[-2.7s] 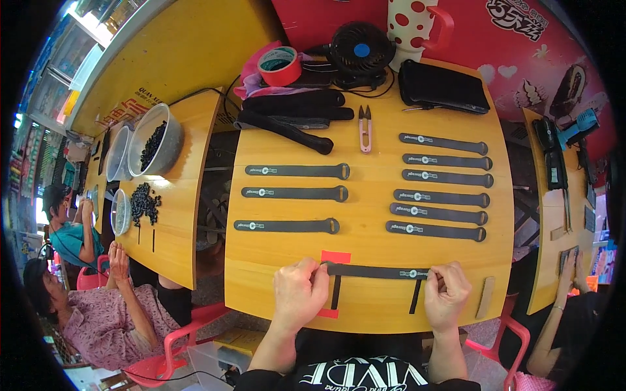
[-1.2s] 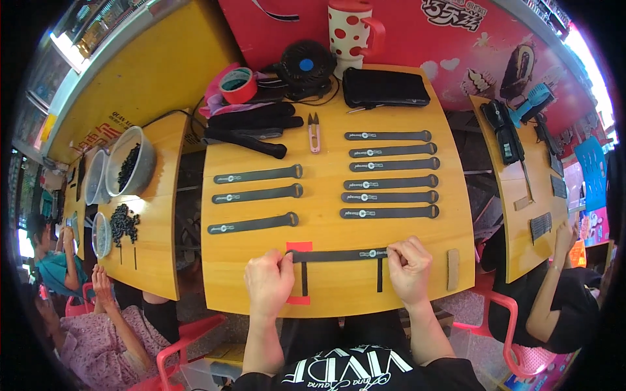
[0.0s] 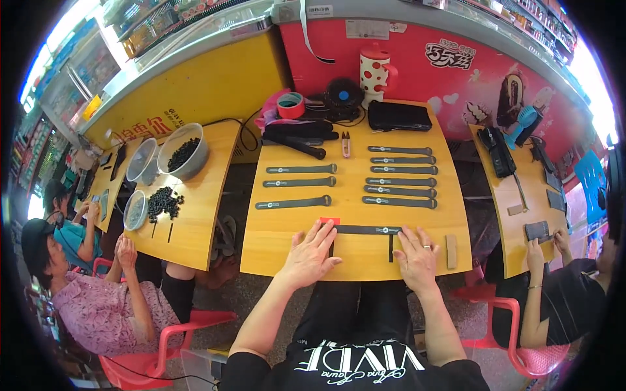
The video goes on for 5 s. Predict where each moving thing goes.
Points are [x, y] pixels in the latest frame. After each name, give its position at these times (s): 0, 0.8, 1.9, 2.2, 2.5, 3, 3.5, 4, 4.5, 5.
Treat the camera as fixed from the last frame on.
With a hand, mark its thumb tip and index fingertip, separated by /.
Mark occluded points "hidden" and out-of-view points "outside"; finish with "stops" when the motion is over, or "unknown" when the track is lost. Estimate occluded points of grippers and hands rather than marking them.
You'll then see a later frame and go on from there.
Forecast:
dark grey hook-and-loop strap with white logo: [292, 203] hidden [360, 249] [359, 249] [359, 250] [357, 250] stops
left hand: [337, 257]/[331, 229] [297, 228]/[299, 224] [318, 239]/[317, 236] [316, 238]/[315, 235] [315, 238]/[315, 234] [312, 238]/[312, 235] stops
right hand: [394, 253]/[403, 234] [320, 297]/[340, 235] [403, 244]/[404, 242] [403, 243]/[403, 240] [405, 242]/[404, 239] [403, 242]/[402, 237] stops

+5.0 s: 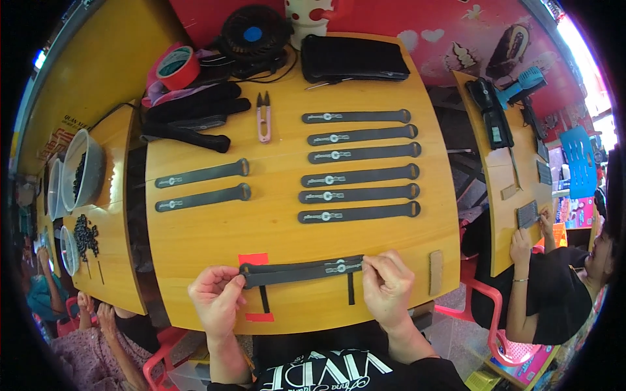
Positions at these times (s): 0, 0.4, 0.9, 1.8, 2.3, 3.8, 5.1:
dark grey hook-and-loop strap with white logo: [202, 198] [202, 198] [202, 198] [202, 198] [202, 198] [202, 198] [207, 183]
left hand: [239, 276]/[237, 272] [251, 274]/[245, 270] [251, 271]/[244, 269] [253, 273]/[244, 270] [253, 274]/[246, 271] [299, 312]/[264, 265] [251, 184]/[245, 181]
right hand: [368, 262]/[366, 259] [376, 263]/[374, 259] [376, 260]/[374, 259] [375, 262]/[375, 259] [376, 262]/[375, 259] [315, 301]/[325, 262] [359, 281]/[376, 263]

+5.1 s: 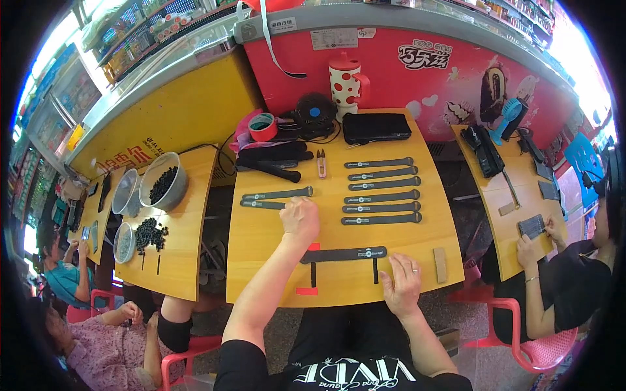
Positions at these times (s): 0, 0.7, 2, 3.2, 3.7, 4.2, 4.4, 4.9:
dark grey hook-and-loop strap with white logo: [276, 205] [313, 317] [346, 275] [345, 261] stops
left hand: [307, 210]/[303, 207] [257, 318]/[261, 319] [302, 284]/[305, 276] [300, 270]/[297, 265] unknown
right hand: [381, 275]/[392, 259] [372, 314]/[355, 257] [396, 276]/[397, 270] [392, 262]/[391, 259] stops

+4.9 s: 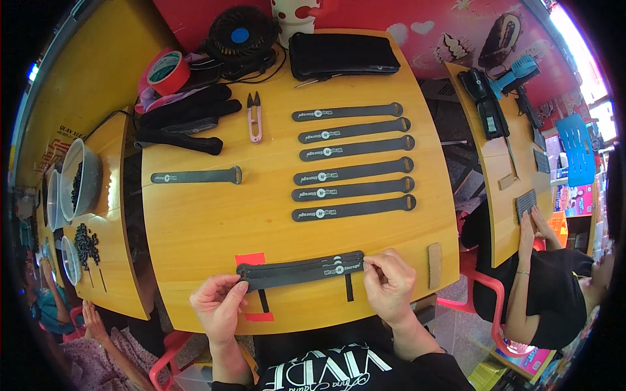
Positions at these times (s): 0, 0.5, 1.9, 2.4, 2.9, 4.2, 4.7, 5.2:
right hand: [368, 263]/[368, 261] [368, 263]/[368, 261] [375, 259]/[371, 259] [376, 263]/[372, 258] [376, 262]/[373, 258] [372, 256]/[370, 254] stops

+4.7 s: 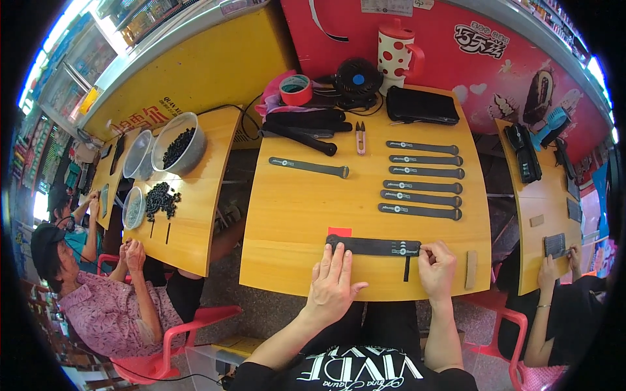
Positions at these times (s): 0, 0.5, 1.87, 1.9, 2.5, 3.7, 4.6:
dark grey hook-and-loop strap with white logo: [308, 166] [308, 166] [308, 166] [308, 166] [349, 280] [376, 262] [374, 259]
left hand: [364, 283]/[348, 254] [351, 279]/[340, 257] [336, 187]/[349, 173] [337, 184]/[349, 173] [341, 275]/[351, 264] [324, 259]/[323, 264] [322, 254]/[320, 261]
right hand: [425, 251]/[424, 249] [426, 252]/[427, 251] [404, 269]/[423, 245] [404, 269]/[423, 246] [351, 307]/[356, 271] [426, 265]/[425, 267] [423, 261]/[425, 263]

